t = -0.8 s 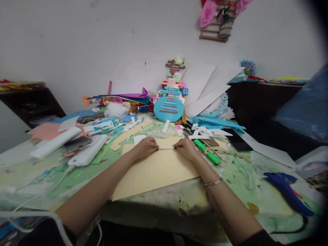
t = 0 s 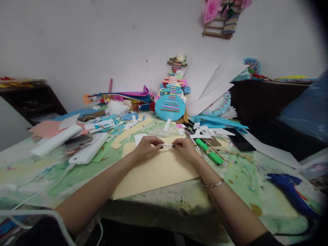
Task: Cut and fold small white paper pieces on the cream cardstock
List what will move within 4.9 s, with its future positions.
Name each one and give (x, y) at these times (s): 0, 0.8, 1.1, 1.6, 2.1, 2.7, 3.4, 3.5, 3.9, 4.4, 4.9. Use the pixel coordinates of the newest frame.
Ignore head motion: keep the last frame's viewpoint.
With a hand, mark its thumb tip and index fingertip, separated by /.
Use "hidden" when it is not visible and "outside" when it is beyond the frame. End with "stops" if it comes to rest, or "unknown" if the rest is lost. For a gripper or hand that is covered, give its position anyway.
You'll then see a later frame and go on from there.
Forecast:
left hand: (162, 145)/(164, 145) (164, 146)/(164, 143) (164, 145)/(164, 145) (162, 143)/(163, 142) (160, 138)/(160, 138) (161, 139)/(162, 139) (164, 147)/(166, 142) (162, 146)/(165, 141) (160, 144)/(164, 141) (161, 143)/(162, 140) (159, 144)/(162, 139)
right hand: (176, 147)/(171, 147) (172, 146)/(166, 144) (172, 146)/(166, 144) (174, 145)/(167, 143) (174, 143)/(170, 139) (174, 142)/(171, 141) stops

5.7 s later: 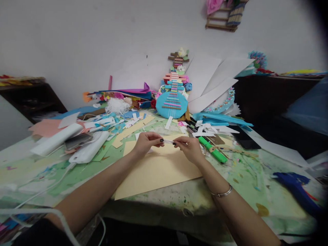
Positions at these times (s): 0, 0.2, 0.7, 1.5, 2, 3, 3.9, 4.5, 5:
left hand: (165, 140)/(163, 139) (167, 143)/(167, 142) (165, 140)/(165, 141) (164, 142)/(161, 143) (162, 141)/(160, 141) (158, 143)/(159, 143) (161, 148)/(163, 151) (172, 158)/(168, 146) (176, 160)/(172, 146)
right hand: (176, 143)/(173, 143) (175, 144)/(172, 146) (175, 143)/(172, 140) (177, 143)/(178, 144) (180, 144)/(178, 144) (181, 145)/(178, 144) stops

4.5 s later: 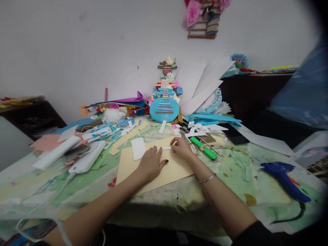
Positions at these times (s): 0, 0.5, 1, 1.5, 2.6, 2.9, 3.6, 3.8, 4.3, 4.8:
narrow folded white paper strip: (166, 148) (166, 148) (167, 148) (164, 148) (166, 148) (167, 149) (153, 126) (153, 125) (159, 124) (160, 125)
left hand: (166, 159)/(162, 149) (169, 161)/(165, 148) (173, 161)/(166, 147) (175, 162)/(170, 145) (171, 161)/(164, 147) (163, 147)/(164, 148) (155, 126)/(153, 126) (153, 121)/(152, 123) (157, 121)/(156, 122) (158, 119)/(157, 120)
right hand: (174, 148)/(171, 146) (174, 148)/(172, 146) (174, 147)/(172, 145) (174, 147)/(172, 145) (174, 147)/(172, 145) (175, 147)/(170, 143) (171, 143)/(169, 139) (168, 145)/(166, 141) (166, 147)/(164, 143) (168, 146)/(165, 143)

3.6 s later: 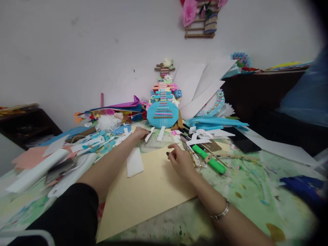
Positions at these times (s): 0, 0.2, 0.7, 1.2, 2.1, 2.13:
narrow folded white paper strip: (150, 135) (150, 132) (157, 131) (158, 132) (157, 134) (157, 134)
left hand: (153, 133)/(151, 133) (151, 128)/(150, 129) (156, 126)/(154, 128) (156, 125)/(155, 125) (134, 152)/(134, 149) (134, 152)/(134, 150)
right hand: (170, 154)/(168, 149) (167, 157)/(165, 151) (165, 159)/(162, 155) (167, 158)/(164, 154) (175, 156)/(171, 153) (174, 157)/(171, 154)

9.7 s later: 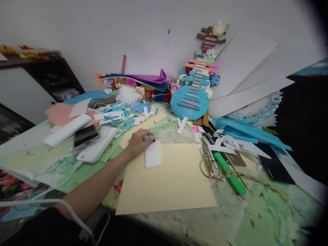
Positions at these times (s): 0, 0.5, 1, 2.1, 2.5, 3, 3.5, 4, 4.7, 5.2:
white paper rectangle: (153, 152) (177, 143) (181, 155) (178, 157) (178, 157) (178, 158) (177, 166) (176, 161) (181, 157) (178, 159)
left hand: (153, 139)/(154, 136) (179, 146)/(181, 146) (182, 167)/(185, 171) (175, 169)/(179, 174) (175, 167)/(179, 175) (176, 169)/(179, 170) (177, 157)/(177, 151) (173, 151)/(171, 141) (175, 160)/(177, 160) (173, 163)/(177, 166)

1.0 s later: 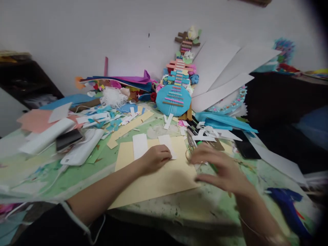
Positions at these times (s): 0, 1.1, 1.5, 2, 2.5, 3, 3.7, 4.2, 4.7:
white paper rectangle: (167, 146) (164, 149) (165, 148) (165, 150) (163, 155) (163, 152) (168, 148) (166, 150) (166, 152)
left hand: (169, 157)/(172, 160) (163, 159)/(166, 164) (162, 158)/(167, 164) (164, 160)/(167, 160) (162, 147)/(162, 142) (159, 143)/(158, 135) (162, 151)/(164, 151) (161, 155)/(164, 157) (161, 158)/(164, 163)

